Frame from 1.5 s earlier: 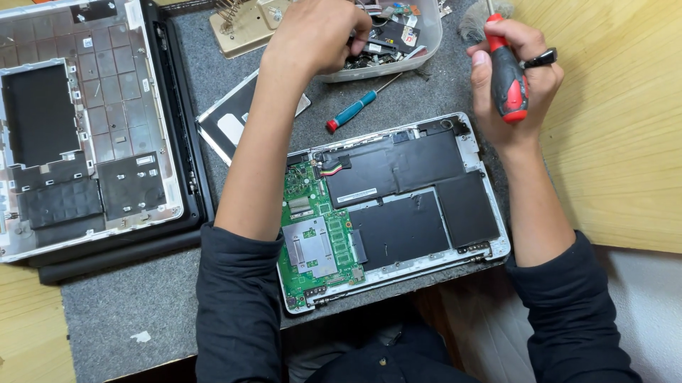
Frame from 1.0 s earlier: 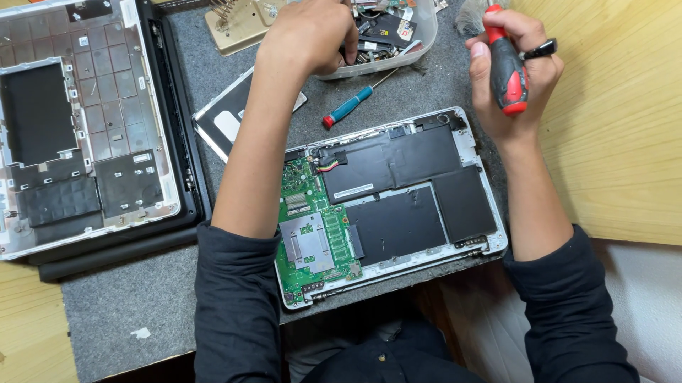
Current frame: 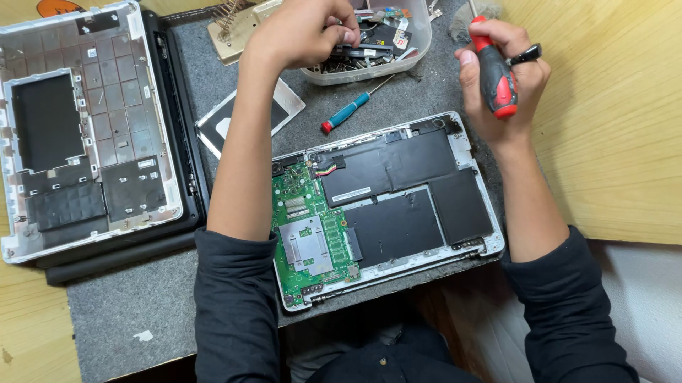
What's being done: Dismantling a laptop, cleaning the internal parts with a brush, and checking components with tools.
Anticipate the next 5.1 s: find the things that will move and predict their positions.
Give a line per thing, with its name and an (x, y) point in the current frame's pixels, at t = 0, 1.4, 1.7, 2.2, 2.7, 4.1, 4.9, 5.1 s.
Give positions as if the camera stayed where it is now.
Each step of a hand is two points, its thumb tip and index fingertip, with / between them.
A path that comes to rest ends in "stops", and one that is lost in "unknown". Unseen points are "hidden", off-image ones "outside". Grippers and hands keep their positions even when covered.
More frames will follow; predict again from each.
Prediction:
red and black screwdriver: (490, 59) (504, 65) (503, 65) (504, 65) (505, 60) (511, 65) (510, 76) (511, 78)
left hand: (342, 35)/(351, 37) (318, 70)/(334, 63) (320, 69)/(333, 64) (317, 70)/(333, 66) (339, 39)/(340, 33) outside outside outside
right hand: (466, 55)/(474, 32) (478, 50)/(488, 33) (478, 50)/(488, 31) (478, 45)/(489, 29) (480, 48)/(494, 26) (499, 80)/(510, 27) (504, 100)/(511, 43) (505, 101)/(511, 45)

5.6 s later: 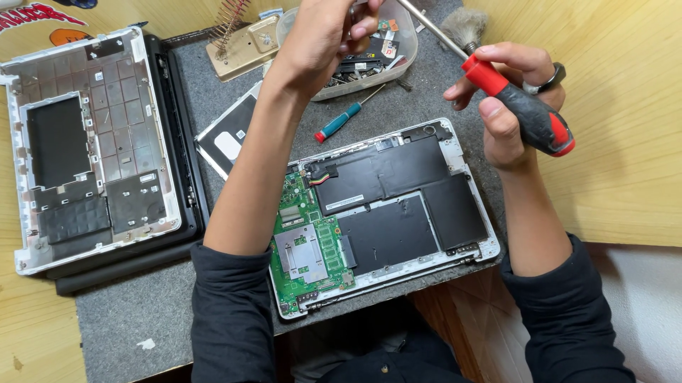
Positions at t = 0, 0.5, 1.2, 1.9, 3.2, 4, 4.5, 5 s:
red and black screwdriver: (494, 83) (494, 84) (495, 91) (536, 75) (509, 103) (617, 241) (641, 281) (627, 268)
tiny screw: hidden hidden hidden hidden outside (442, 167) (462, 248) (466, 260)
left hand: outside/(375, 16) outside/(373, 17) outside/(376, 16) outside/(390, 8) outside/(391, 13) (393, 174)/(395, 168) (420, 225)/(426, 224) (431, 257)/(445, 248)
right hand: (490, 104)/(491, 53) (489, 104)/(488, 55) (487, 105)/(487, 61) (540, 87)/(535, 45) (499, 118)/(503, 74) (628, 268)/(601, 203) (648, 300)/(638, 253) (631, 272)/(613, 252)

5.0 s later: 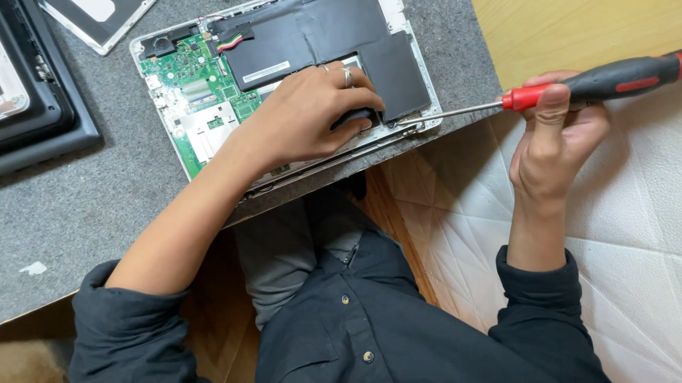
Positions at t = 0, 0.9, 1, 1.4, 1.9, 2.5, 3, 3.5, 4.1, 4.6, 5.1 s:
red and black screwdriver: (549, 94) (537, 103) (535, 103) (525, 96) (507, 69) (504, 57) (467, 56) (479, 50) (487, 61) hidden hidden
left hand: (360, 122)/(374, 108) (362, 121)/(372, 105) (362, 121)/(372, 105) (365, 114)/(374, 101) (406, 116)/(415, 110) (398, 110)/(411, 110) (406, 113)/(420, 105) (402, 117)/(412, 103) (389, 115)/(394, 117) stops
right hand: (552, 91)/(536, 85) (530, 100)/(527, 88) (522, 102)/(524, 88) (481, 99)/(499, 89) (441, 77)/(465, 80) (483, 80)/(557, 18) (493, 55)/outside (469, 38)/(549, 4) (507, 37)/(598, 12) unknown

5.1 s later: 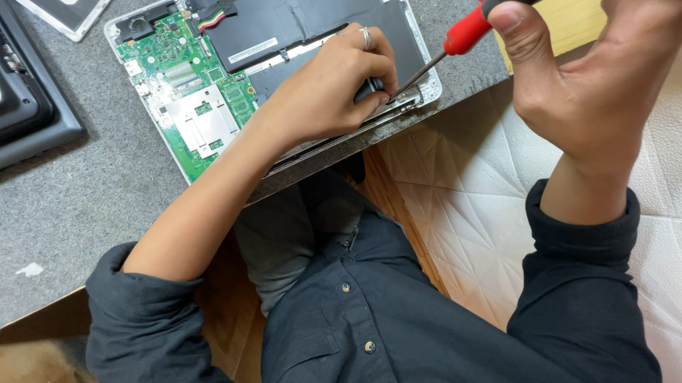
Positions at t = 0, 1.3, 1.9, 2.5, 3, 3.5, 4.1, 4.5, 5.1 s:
red and black screwdriver: hidden hidden (461, 36) (491, 17) outside outside outside (485, 10) outside
left hand: (376, 96)/(384, 97) (396, 95)/(414, 90) (421, 99)/(418, 86) (398, 106)/(431, 92) (410, 88)/(415, 73) (419, 87)/(422, 65) (434, 84)/(419, 68) (396, 95)/outside (389, 83)/(428, 35)

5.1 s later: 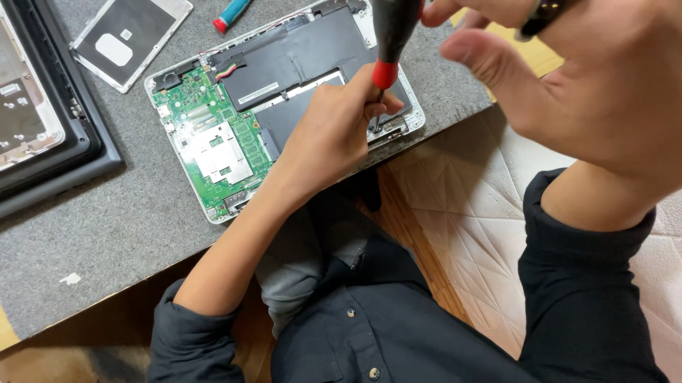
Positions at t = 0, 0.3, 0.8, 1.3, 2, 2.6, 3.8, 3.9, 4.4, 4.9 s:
red and black screwdriver: (390, 48) (410, 60) (415, 70) (405, 64) (467, 47) (438, 9) (410, 4) (406, 7) outside outside
left hand: (368, 116)/(395, 77) (374, 128)/(400, 96) (382, 127)/(402, 88) (390, 114)/(379, 97) (169, 97)/(146, 66) (234, 170)/(204, 137) (280, 181)/(196, 125) (278, 179)/(197, 124) (276, 176)/(202, 126) (277, 172)/(190, 137)
right hand: (445, 19)/(494, 18) (437, 27)/(484, 26) (418, 26)/(467, 7) (376, 25)/outside (456, 56)/(473, 34) (423, 15)/(488, 2) (401, 41)/(403, 31) (399, 45)/(400, 37) (404, 34)/(402, 31) (403, 30)/(397, 23)

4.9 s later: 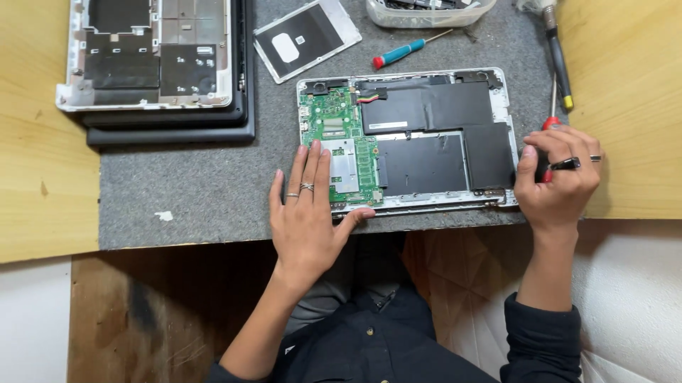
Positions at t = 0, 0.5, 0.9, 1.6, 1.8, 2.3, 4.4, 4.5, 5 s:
cleaning brush with black and yellow handle: (554, 40) (554, 40) (554, 40) (554, 40) (554, 40) (554, 40) (502, 34) (434, 100) (408, 122)
left hand: (375, 209)/(323, 151) (361, 200)/(324, 163) (262, 123)/(263, 106) (256, 83)/(251, 70) (260, 83)/(254, 75) (289, 56)/(282, 54) (327, 67)/(325, 47) (347, 88)/(346, 58) (323, 82)/(333, 60)
right hand: (530, 145)/(528, 138) (512, 170)/(523, 144) (537, 168)/(546, 148) (531, 159)/(538, 137) (529, 160)/(534, 142) (542, 95)/(528, 92) (502, 48)/(522, 35) (455, 99)/(461, 86) (429, 116)/(450, 110)

